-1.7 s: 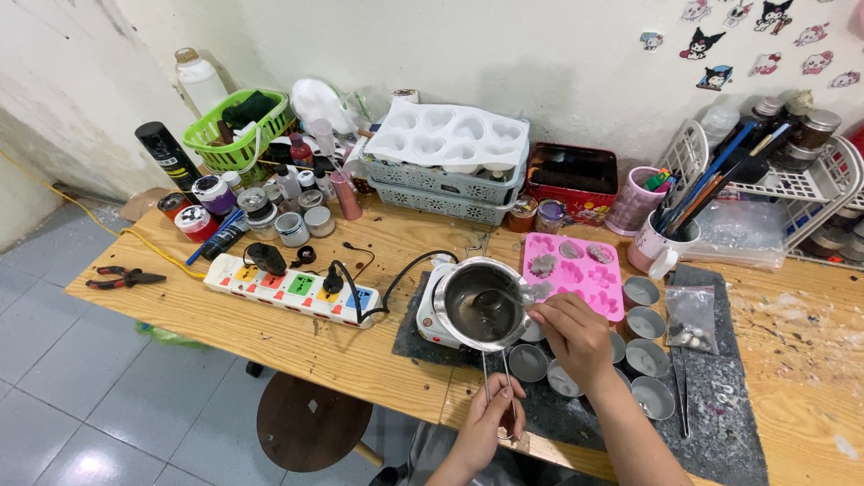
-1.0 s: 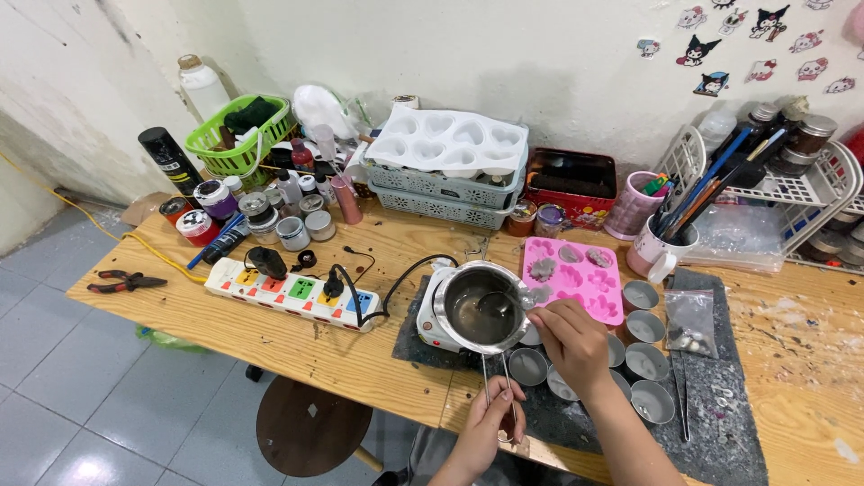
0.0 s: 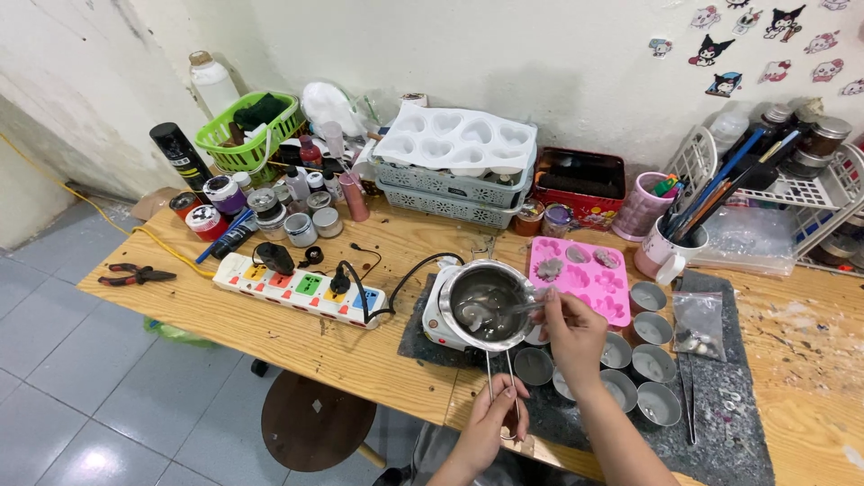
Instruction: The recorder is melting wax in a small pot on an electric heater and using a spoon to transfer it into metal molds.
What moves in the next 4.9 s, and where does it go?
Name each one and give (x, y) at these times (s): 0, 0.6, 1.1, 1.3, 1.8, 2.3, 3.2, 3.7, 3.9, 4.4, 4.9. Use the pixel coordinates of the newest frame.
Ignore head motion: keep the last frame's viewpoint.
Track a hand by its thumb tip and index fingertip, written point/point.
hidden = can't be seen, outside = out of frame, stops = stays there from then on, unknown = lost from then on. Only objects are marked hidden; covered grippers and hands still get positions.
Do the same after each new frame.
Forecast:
metal spoon: (512, 311) (528, 289) (514, 318) (509, 315) (516, 319) (523, 330) (518, 328) (516, 325) (516, 324) (517, 323) (520, 335)
left hand: (510, 386)/(523, 397) (506, 383)/(518, 392) (508, 382)/(521, 393) (509, 383)/(520, 395) (509, 383)/(521, 394) (508, 381)/(522, 390) (499, 374)/(516, 381) stops
right hand: (550, 295)/(538, 298) (553, 306)/(558, 303) (539, 307)/(534, 306) (548, 297)/(539, 300) (557, 301)/(549, 303) (558, 338)/(558, 333) (551, 344)/(551, 342) (557, 340)/(552, 337) (562, 333)/(557, 330) (562, 339)/(558, 337) (554, 360)/(558, 362)

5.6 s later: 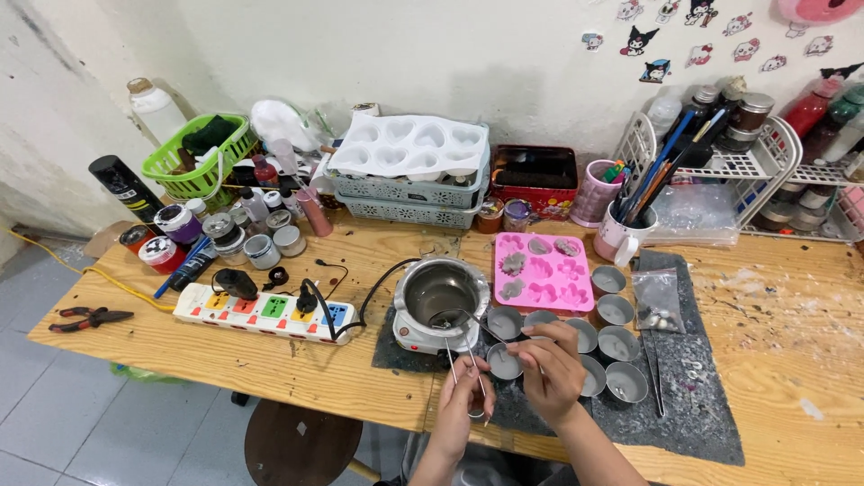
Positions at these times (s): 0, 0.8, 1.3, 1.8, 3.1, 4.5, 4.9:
metal spoon: (482, 325) (487, 315) (623, 354) (731, 360) (469, 297) stops
gray wax piece: (512, 289) (512, 289) (512, 289) (512, 289) (512, 289) (513, 271) (456, 306)
right hand: (515, 348)/(516, 348) (537, 301)/(526, 304) (703, 366)/(684, 363) (759, 390)/(748, 389) (522, 293)/(532, 281) (521, 283)/(527, 276) (465, 299)/(466, 290)

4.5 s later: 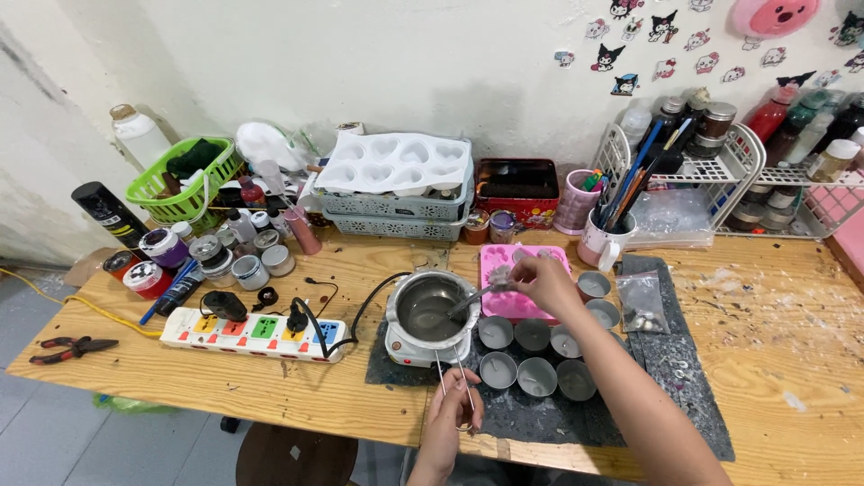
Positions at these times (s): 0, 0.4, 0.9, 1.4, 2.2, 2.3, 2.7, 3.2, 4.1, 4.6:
gray wax piece: (501, 277) (449, 309) (427, 319) stops
right hand: (509, 288)/(515, 281) (457, 305)/(457, 297) (466, 292)/(472, 274) (470, 297)/(461, 292) (481, 317)/(478, 307) (481, 312)/(477, 306) (485, 308)/(480, 298) stops

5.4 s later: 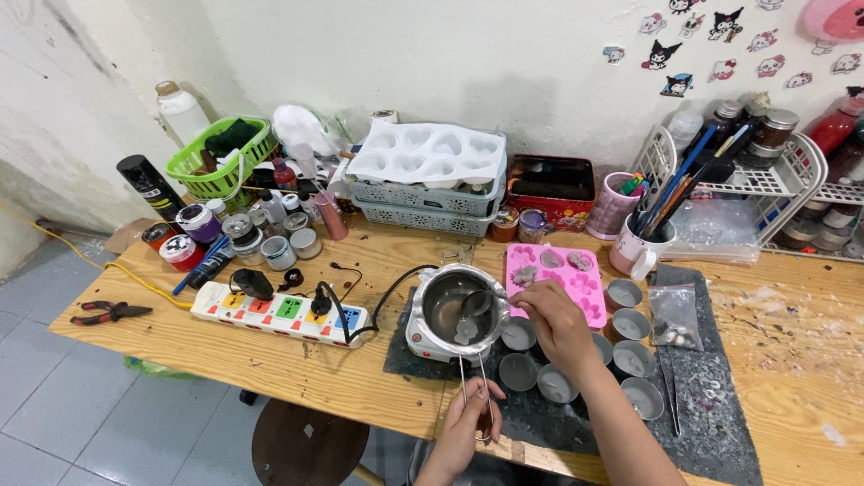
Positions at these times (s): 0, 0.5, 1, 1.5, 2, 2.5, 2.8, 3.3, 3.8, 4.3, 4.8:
metal spoon: (495, 294) (491, 306) (487, 302) (488, 312) (475, 309) (489, 299) (493, 299) (486, 298) (490, 295) (491, 299) (482, 282)
left hand: (481, 387)/(499, 398) (483, 386)/(500, 398) (482, 386)/(500, 397) (483, 387)/(501, 397) (484, 387)/(502, 396) (485, 385)/(503, 396) (486, 385)/(504, 395) (449, 379)/(464, 375) (400, 364)/(396, 351) (421, 362)/(404, 343) (424, 365)/(406, 343)
right hand: (524, 304)/(519, 299) (512, 317)/(511, 309) (502, 322)/(501, 311) (499, 323)/(499, 315) (491, 327)/(486, 317) (503, 318)/(502, 308) (509, 311)/(509, 303) (510, 302)/(503, 298) (522, 312)/(518, 307) (509, 317)/(509, 309) (496, 286)/(494, 279)

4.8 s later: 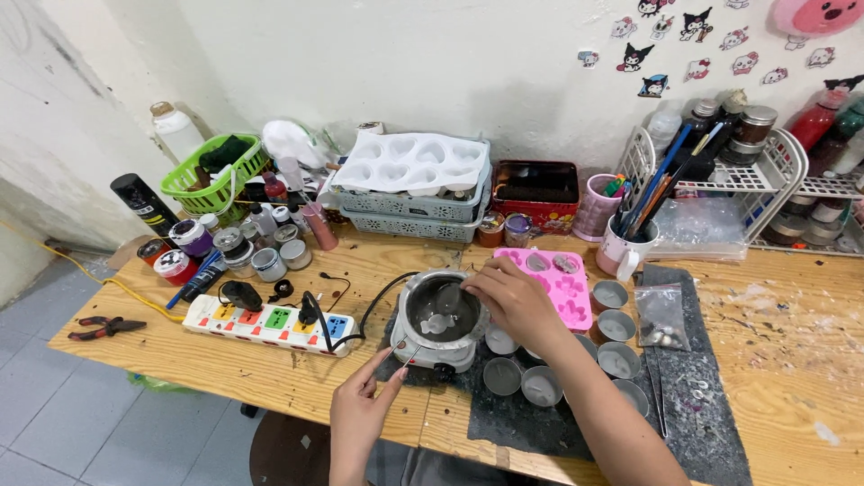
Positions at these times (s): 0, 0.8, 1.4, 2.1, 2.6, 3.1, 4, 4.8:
metal spoon: (456, 289) (455, 286) (451, 304) (462, 305) (458, 297) (461, 311) (464, 301) (456, 293)
right hand: (470, 293)/(468, 285) (476, 295)/(474, 288) (470, 309)/(468, 304) (475, 305)/(478, 302) (473, 305)/(474, 301) (482, 321)/(475, 310) (471, 315)/(472, 306) (473, 303)/(471, 296)

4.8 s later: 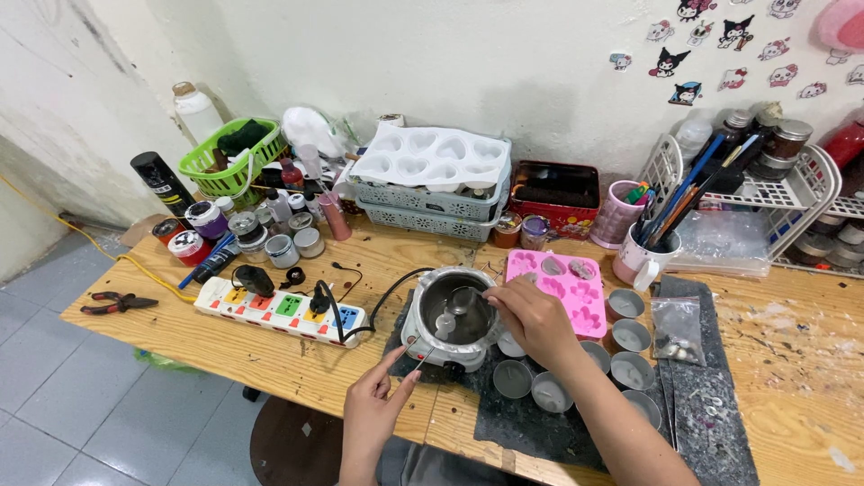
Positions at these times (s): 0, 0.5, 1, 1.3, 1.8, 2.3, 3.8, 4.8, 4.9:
metal spoon: (475, 290) (467, 307) (462, 311) (467, 299) (485, 300) (494, 300) (488, 291) (495, 307) (494, 305)
right hand: (492, 302)/(490, 295) (480, 316)/(481, 309) (478, 323)/(479, 315) (484, 317)/(484, 309) (501, 295)/(503, 292) (523, 274)/(512, 284) (506, 290)/(505, 289) (521, 274)/(512, 288) (523, 273)/(515, 284)

